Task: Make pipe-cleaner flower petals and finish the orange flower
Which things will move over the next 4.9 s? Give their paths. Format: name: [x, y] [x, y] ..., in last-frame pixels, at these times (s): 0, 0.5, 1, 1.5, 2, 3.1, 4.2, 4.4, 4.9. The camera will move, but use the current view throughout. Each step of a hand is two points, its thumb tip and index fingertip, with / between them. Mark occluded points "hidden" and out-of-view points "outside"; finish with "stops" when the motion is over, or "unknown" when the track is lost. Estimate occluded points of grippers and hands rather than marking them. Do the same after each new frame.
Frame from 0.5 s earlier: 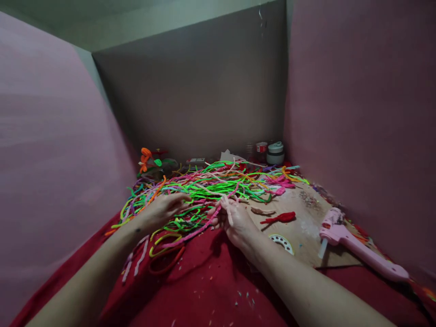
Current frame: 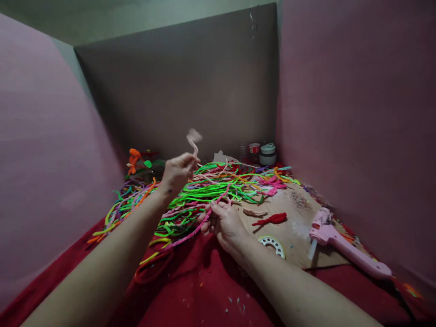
bright pink pipe cleaner: [204, 221] [207, 212] [211, 209] [208, 211] [196, 215] [172, 219] [166, 204] [163, 204] [162, 216]
pale pink pipe cleaner: [195, 148] [193, 171] hidden hidden hidden hidden hidden hidden hidden
left hand: [196, 164]/[197, 167] [195, 197]/[198, 196] [195, 224]/[200, 229] [195, 229]/[196, 237] [186, 224]/[188, 229] [170, 217]/[172, 220] [175, 207]/[175, 211] [170, 205]/[171, 206] [143, 197]/[141, 195]
right hand: [211, 200]/[208, 208] [212, 199]/[209, 204] [229, 184]/[225, 187] [230, 186]/[228, 184] [218, 193]/[223, 195] [206, 223]/[208, 226] [193, 230]/[200, 234] [196, 232]/[199, 235] [201, 236]/[199, 236]

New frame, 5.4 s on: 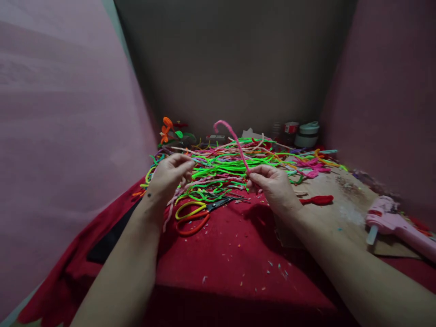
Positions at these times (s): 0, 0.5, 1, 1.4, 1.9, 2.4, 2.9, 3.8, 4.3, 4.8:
bright pink pipe cleaner: [236, 141] [237, 152] [239, 151] [241, 153] [239, 155] [237, 156] [234, 163] [231, 167] [230, 166] [235, 158]
scissors with red and yellow handles: [204, 211] [204, 211] [221, 187] [220, 191] [220, 190] [220, 190] [222, 192] [222, 192] [222, 192] [219, 201]
left hand: [192, 168]/[189, 167] [194, 213]/[193, 212] [210, 194]/[210, 191] [213, 196]/[211, 194] [207, 193]/[209, 194] [207, 195]/[208, 196] [210, 197]/[210, 198] [213, 199]/[212, 199] [212, 199]/[212, 198] [212, 204]/[208, 205]

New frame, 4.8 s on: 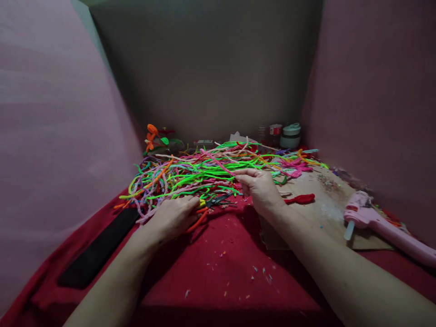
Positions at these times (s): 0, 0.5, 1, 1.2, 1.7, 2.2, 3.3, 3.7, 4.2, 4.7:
bright pink pipe cleaner: [218, 163] [206, 165] [173, 153] [172, 156] [194, 166] [228, 177] [223, 175] [221, 181] stops
left hand: [198, 211]/[194, 213] [212, 173]/[213, 173] [189, 156]/[186, 158] [179, 153]/[176, 156] [162, 159]/[163, 159] [189, 159]/[190, 162] [220, 177]/[221, 178] [220, 181]/[220, 183] [211, 172]/[213, 178] [216, 173]/[215, 184]
right hand: [236, 176]/[233, 175] [225, 180]/[226, 187] [217, 191]/[219, 202] [221, 186]/[221, 195] [252, 160]/[245, 164] [226, 182]/[223, 177] [230, 177]/[230, 176] [227, 179]/[227, 184] [228, 175]/[230, 181] [229, 174]/[231, 177]

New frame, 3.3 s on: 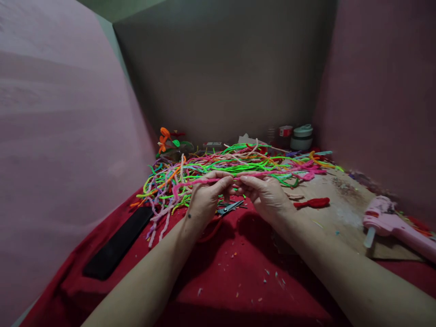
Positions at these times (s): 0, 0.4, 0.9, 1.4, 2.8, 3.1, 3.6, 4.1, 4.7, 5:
bright pink pipe cleaner: [235, 176] [233, 182] [233, 179] [233, 180] [218, 171] [219, 171] [223, 170] [219, 173] [224, 178] [225, 179]
left hand: [232, 178]/[232, 179] [232, 182]/[232, 184] [223, 173]/[225, 179] [228, 174]/[227, 185] [229, 176]/[228, 178] [232, 178]/[230, 182] [234, 181]/[229, 185] [226, 176]/[220, 183] [232, 181]/[226, 186] [233, 180]/[226, 188]
right hand: [242, 178]/[241, 177] [238, 181]/[239, 185] [240, 177]/[241, 182] [241, 176]/[242, 178] [235, 189]/[234, 191] [233, 192]/[235, 191] [233, 195]/[239, 195] [231, 196]/[233, 196] [232, 193]/[233, 194] [233, 193]/[234, 196]

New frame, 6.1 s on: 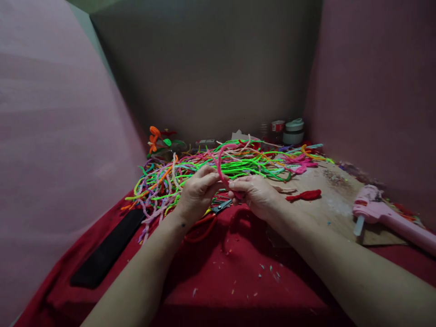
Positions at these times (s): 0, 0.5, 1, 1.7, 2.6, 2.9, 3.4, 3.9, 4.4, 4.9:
bright pink pipe cleaner: [223, 177] [221, 185] [216, 183] [214, 176] [221, 188] [221, 187] [222, 185] [219, 185] [222, 190] [223, 194]
left hand: [225, 183]/[229, 183] [223, 193]/[219, 200] [220, 183]/[222, 178] [221, 181]/[218, 185] [221, 187]/[218, 194] [223, 184]/[220, 192] [222, 183]/[222, 187] [219, 183]/[220, 185] [219, 184]/[220, 187] [227, 184]/[224, 189]
right hand: [229, 187]/[232, 191] [227, 193]/[228, 202] [225, 183]/[223, 190] [225, 183]/[222, 190] [225, 185]/[221, 187] [225, 189]/[223, 195] [224, 187]/[227, 194] [223, 189]/[223, 194] [220, 195]/[221, 197] [221, 199]/[222, 203]

